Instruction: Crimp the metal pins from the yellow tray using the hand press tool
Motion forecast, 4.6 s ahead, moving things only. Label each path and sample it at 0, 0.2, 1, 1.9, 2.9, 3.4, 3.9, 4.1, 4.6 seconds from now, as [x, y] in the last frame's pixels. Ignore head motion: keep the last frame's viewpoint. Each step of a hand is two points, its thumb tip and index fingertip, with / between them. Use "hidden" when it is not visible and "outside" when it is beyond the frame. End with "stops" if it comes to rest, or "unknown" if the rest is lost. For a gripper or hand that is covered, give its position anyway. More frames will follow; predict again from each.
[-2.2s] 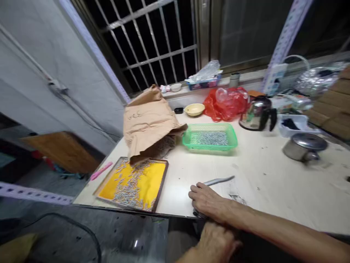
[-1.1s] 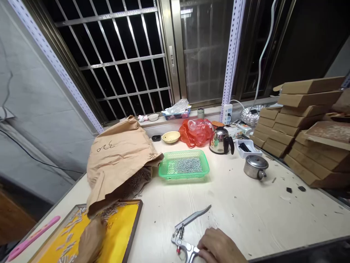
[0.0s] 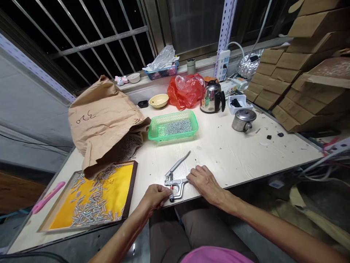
silver hand press pliers: [178, 182] [179, 181] [180, 182] [194, 176] [193, 173] [177, 185] [174, 178] [172, 192] [174, 186]
left hand: [176, 189]/[167, 199] [177, 190]/[169, 198] [178, 190]/[170, 201] [193, 182]/[195, 170] [193, 180]/[194, 171] [203, 194]/[205, 183] [136, 215]/[141, 205] [99, 204]/[106, 198] [106, 188]/[109, 190]
right hand: [191, 179]/[191, 183] [191, 178]/[191, 182] [188, 187]/[185, 167] [199, 183]/[197, 172] [197, 180]/[195, 168] [186, 160]/[186, 159] [169, 198]/[170, 201] [161, 159]/[158, 162] [184, 184]/[183, 183]

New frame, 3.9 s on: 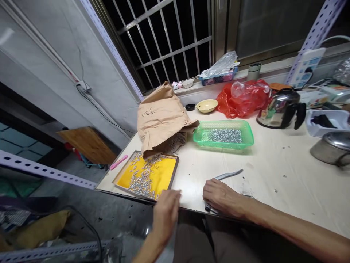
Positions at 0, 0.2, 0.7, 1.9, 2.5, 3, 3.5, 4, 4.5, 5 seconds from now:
silver hand press pliers: [219, 183] [219, 195] [220, 190] [225, 190] [227, 192] [228, 192] [243, 192] [246, 190] [245, 191] [220, 192]
left hand: [179, 199]/[183, 193] [151, 177]/[155, 174] [156, 167]/[158, 169] [219, 196]/[206, 200] [219, 200]/[206, 202] [217, 197]/[205, 203] [232, 198]/[238, 184] [238, 194]/[238, 191] [238, 192]/[237, 192] [255, 224]/[255, 209]
right hand: [209, 200]/[210, 203] [211, 159]/[207, 160] [228, 193]/[227, 192] [237, 198]/[236, 200] [234, 204]/[230, 171] [235, 202]/[234, 181] [245, 209]/[238, 180] [245, 196]/[245, 194] [243, 194]/[243, 193] [243, 173]/[245, 174]

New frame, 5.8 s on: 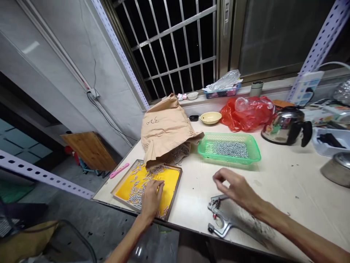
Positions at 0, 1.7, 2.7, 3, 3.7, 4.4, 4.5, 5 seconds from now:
silver hand press pliers: [224, 216] [224, 216] [230, 213] [231, 208] [231, 206] [231, 208] stops
small metal pin: hidden [157, 193] [214, 215] stops
right hand: [218, 180]/[216, 183] [160, 189]/[156, 190] [253, 228]/[247, 225] [250, 216]/[248, 218] [251, 215]/[250, 220] [245, 222]/[235, 184] [244, 221]/[235, 185] [246, 219]/[246, 203]

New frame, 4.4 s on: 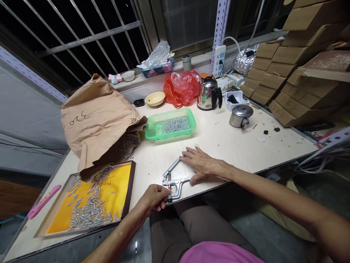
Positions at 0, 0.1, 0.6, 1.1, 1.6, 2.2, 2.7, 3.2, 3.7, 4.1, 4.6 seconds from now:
silver hand press pliers: [177, 181] [177, 181] [177, 181] [188, 174] [189, 176] [174, 179] [170, 191] [170, 193] [172, 187] [177, 183] [176, 182]
left hand: [175, 191]/[168, 198] [175, 191]/[168, 199] [170, 188]/[168, 193] [186, 181]/[188, 167] [188, 180]/[188, 178] [191, 192]/[194, 182] [199, 208]/[201, 194] [105, 206]/[114, 196] unknown
right hand: [190, 185]/[181, 159] [190, 184]/[181, 159] [191, 182]/[189, 170] [194, 183]/[189, 166] [198, 180]/[191, 178] [193, 175]/[193, 172] [171, 181]/[170, 181] [155, 173]/[156, 176] [177, 185]/[177, 183] [190, 183]/[191, 184] [192, 183]/[191, 184]

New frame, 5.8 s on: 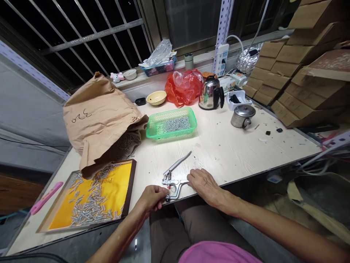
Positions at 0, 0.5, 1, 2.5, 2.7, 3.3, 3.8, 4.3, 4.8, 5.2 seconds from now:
silver hand press pliers: [177, 182] [177, 183] [177, 182] [186, 172] [185, 174] [164, 187] [169, 188] [173, 189] [175, 186] [176, 183]
left hand: [173, 189]/[167, 198] [174, 191]/[168, 199] [174, 190]/[168, 199] [185, 176]/[184, 172] [187, 181]/[186, 169] [205, 197]/[200, 180] [183, 193]/[186, 185] [103, 210]/[108, 212] [105, 198]/[107, 201] [165, 190]/[163, 192]
right hand: [192, 183]/[190, 184] [190, 186]/[188, 177] [190, 187]/[185, 165] [191, 174]/[191, 170] [190, 172]/[188, 164] [171, 191]/[171, 192] [150, 170]/[145, 169] [180, 152]/[176, 147] [198, 184]/[195, 186] [194, 182]/[191, 183]

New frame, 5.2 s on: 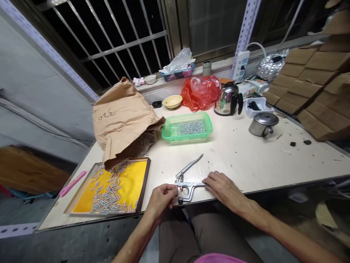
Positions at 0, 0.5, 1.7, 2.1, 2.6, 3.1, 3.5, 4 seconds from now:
silver hand press pliers: [189, 184] [189, 183] [189, 183] [189, 182] [190, 181] [200, 177] [198, 175] [188, 178]
left hand: [179, 189]/[177, 191] [185, 189]/[178, 197] [186, 193]/[181, 197] [186, 193]/[181, 198] [186, 191]/[184, 186] [199, 184]/[201, 170] [201, 177]/[200, 177] [207, 190]/[210, 179]
right hand: [208, 185]/[204, 186] [210, 185]/[205, 185] [204, 191]/[194, 161] [203, 190]/[193, 160] [202, 187]/[203, 175] [207, 187]/[204, 173] [203, 178]/[204, 177] [204, 163]/[205, 164]

